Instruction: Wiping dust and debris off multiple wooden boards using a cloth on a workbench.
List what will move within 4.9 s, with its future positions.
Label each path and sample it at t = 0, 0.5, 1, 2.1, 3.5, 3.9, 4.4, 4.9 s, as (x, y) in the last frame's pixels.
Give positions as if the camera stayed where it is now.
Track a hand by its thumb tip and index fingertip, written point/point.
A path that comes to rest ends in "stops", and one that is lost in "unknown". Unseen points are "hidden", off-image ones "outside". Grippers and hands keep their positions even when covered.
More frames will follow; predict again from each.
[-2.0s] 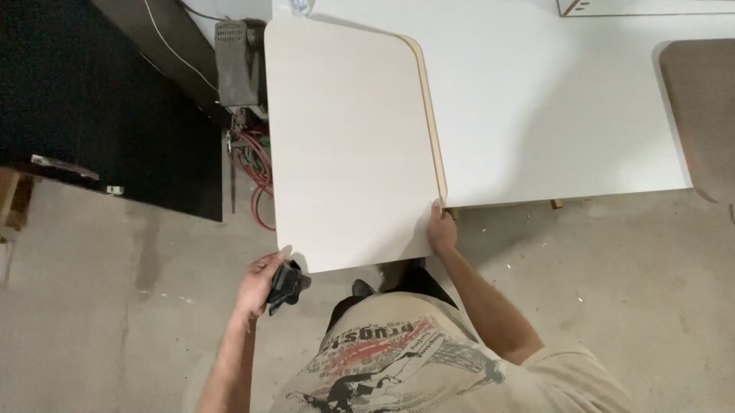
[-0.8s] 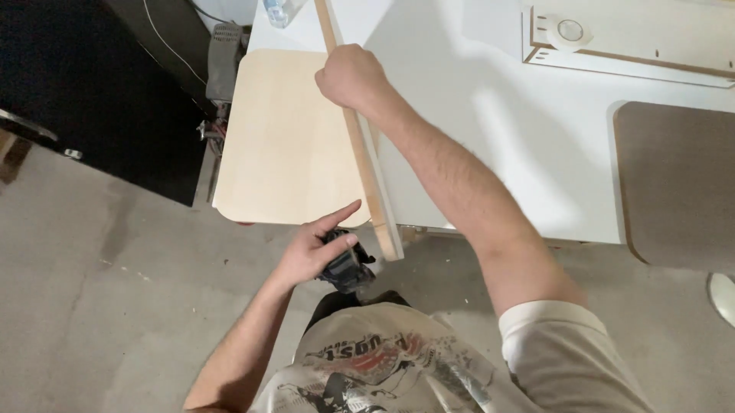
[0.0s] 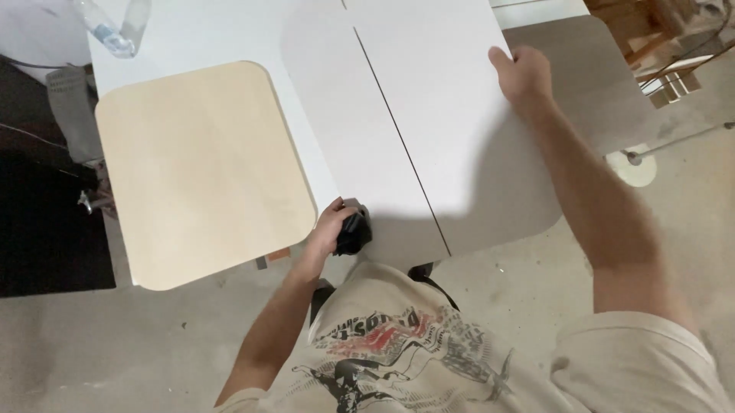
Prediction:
white rounded board with a groove on one side: (408, 124) (445, 136) (436, 125) (434, 117) stops
black cloth: (353, 229) (407, 210) (401, 192) (499, 153) (370, 50) (388, 128) (381, 105) (466, 41)
left hand: (356, 208)/(347, 212) (423, 183)/(399, 184) (410, 170)/(388, 174) (495, 142)/(483, 136) (420, 178)/(407, 172) (422, 172)/(398, 166) (421, 170)/(407, 162) (420, 164)/(407, 161)
right hand: (495, 51)/(513, 74) (508, 106)/(512, 121) (494, 98)/(496, 116) (502, 135)/(479, 132) (363, 65)/(351, 51) (393, 148)/(371, 140) (377, 123)/(362, 110) (456, 47)/(457, 31)

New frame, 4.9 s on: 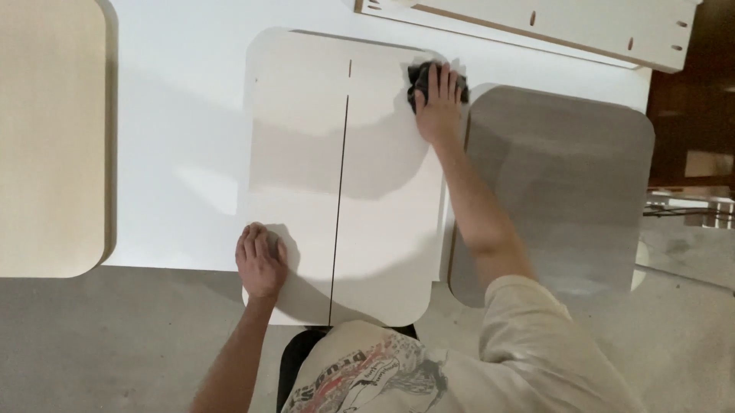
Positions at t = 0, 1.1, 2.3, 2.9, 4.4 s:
black cloth: (436, 87) (381, 243) hidden (304, 291) outside
left hand: (279, 239)/(263, 229) (255, 249)/(255, 234) (240, 260)/(240, 239) (174, 325)/(166, 306) outside
right hand: (418, 90)/(434, 66) (363, 263)/(361, 233) unknown

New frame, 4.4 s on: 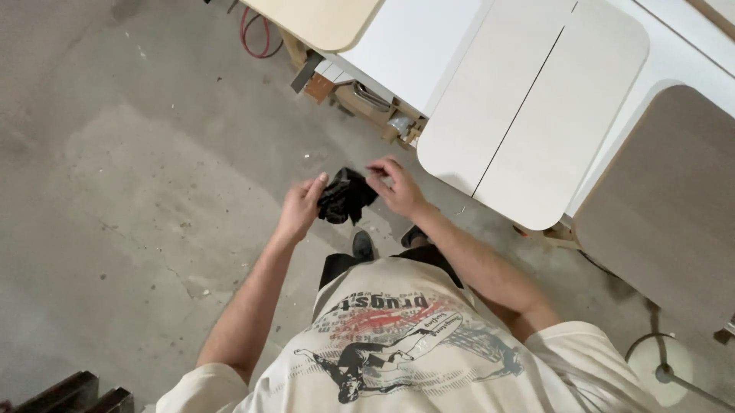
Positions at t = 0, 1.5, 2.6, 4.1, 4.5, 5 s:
black cloth: (345, 196) (383, 177) (392, 178) (171, 201) (219, 208) (315, 162)
left hand: (324, 178)/(328, 190) (383, 199)/(373, 194) (366, 188)/(365, 190) (222, 258)/(215, 259) (232, 264)/(233, 270) (320, 169)/(324, 158)
right hand: (362, 185)/(364, 163) (377, 168)/(376, 159) (412, 136)/(419, 122) (386, 185)/(385, 183) (367, 196)/(365, 194) (328, 201)/(332, 180)

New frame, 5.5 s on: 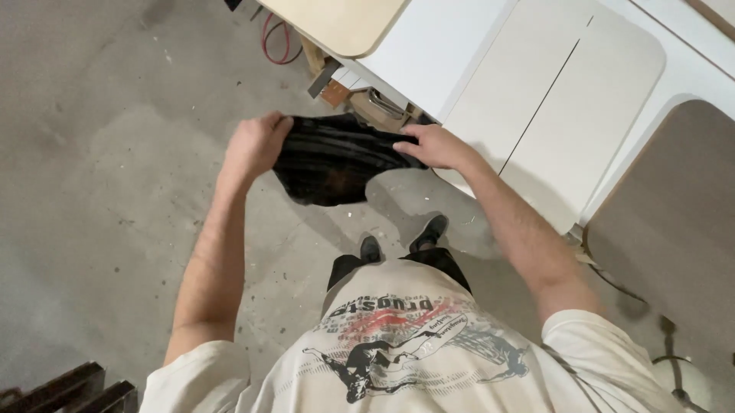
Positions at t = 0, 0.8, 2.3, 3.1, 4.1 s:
black cloth: (339, 155) (364, 188) (543, 179) (499, 131) (486, 80)
left hand: (295, 120)/(290, 122) (364, 162)/(366, 155) (446, 145)/(445, 139) (469, 102)/(467, 88) (465, 103)/(451, 79)
right hand: (393, 145)/(406, 146) (389, 168)/(383, 165) (550, 181)/(582, 168) (504, 131)/(512, 103) (494, 89)/(491, 62)

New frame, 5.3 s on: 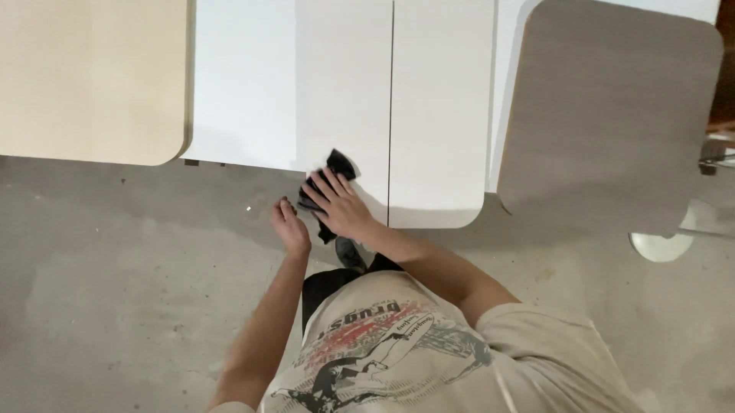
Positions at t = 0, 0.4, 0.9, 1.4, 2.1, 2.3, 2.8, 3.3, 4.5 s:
white rounded board with a groove on one side: (393, 78) (393, 78) (393, 78) (393, 78) (377, 97) (380, 82) (576, 122) (556, 128) (597, 112)
black cloth: (327, 190) (459, 208) (334, 221) (255, 143) stops
left hand: (281, 201)/(284, 198) (314, 190)/(313, 192) (336, 223)/(322, 207) (272, 165)/(271, 173) (293, 173)/(295, 193) (287, 189)/(278, 190) (420, 167)/(406, 149) (472, 167)/(420, 156) (556, 107)/(518, 120)
right hand: (316, 210)/(304, 182) (448, 209)/(464, 189) (338, 210)/(336, 195) (463, 196)/(477, 190) (467, 173)/(457, 193) (472, 175)/(462, 194) (548, 269)/(467, 227) (604, 293)/(638, 263) (696, 176)/(685, 194)

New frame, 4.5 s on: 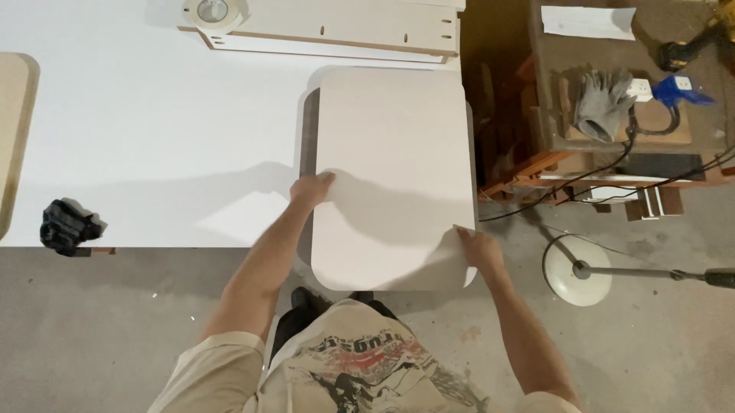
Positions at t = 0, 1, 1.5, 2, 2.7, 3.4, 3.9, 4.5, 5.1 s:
white rounded board with a groove on one side: (394, 176) (408, 182) (408, 182) (408, 182) (408, 182) hidden hidden hidden hidden
black cloth: (70, 226) (70, 226) (79, 233) (271, 169) (33, 147) (6, 81) (13, 89) (13, 77) outside
left hand: (334, 175)/(317, 189) (188, 297)/(190, 307) (111, 322)/(118, 330) (71, 309)/(76, 322) outside outside outside outside outside
right hand: (456, 220)/(471, 238) (260, 240)/(269, 239) (55, 244)/(48, 223) (255, 170)/(261, 150) (13, 136)/(9, 117) outside outside outside outside

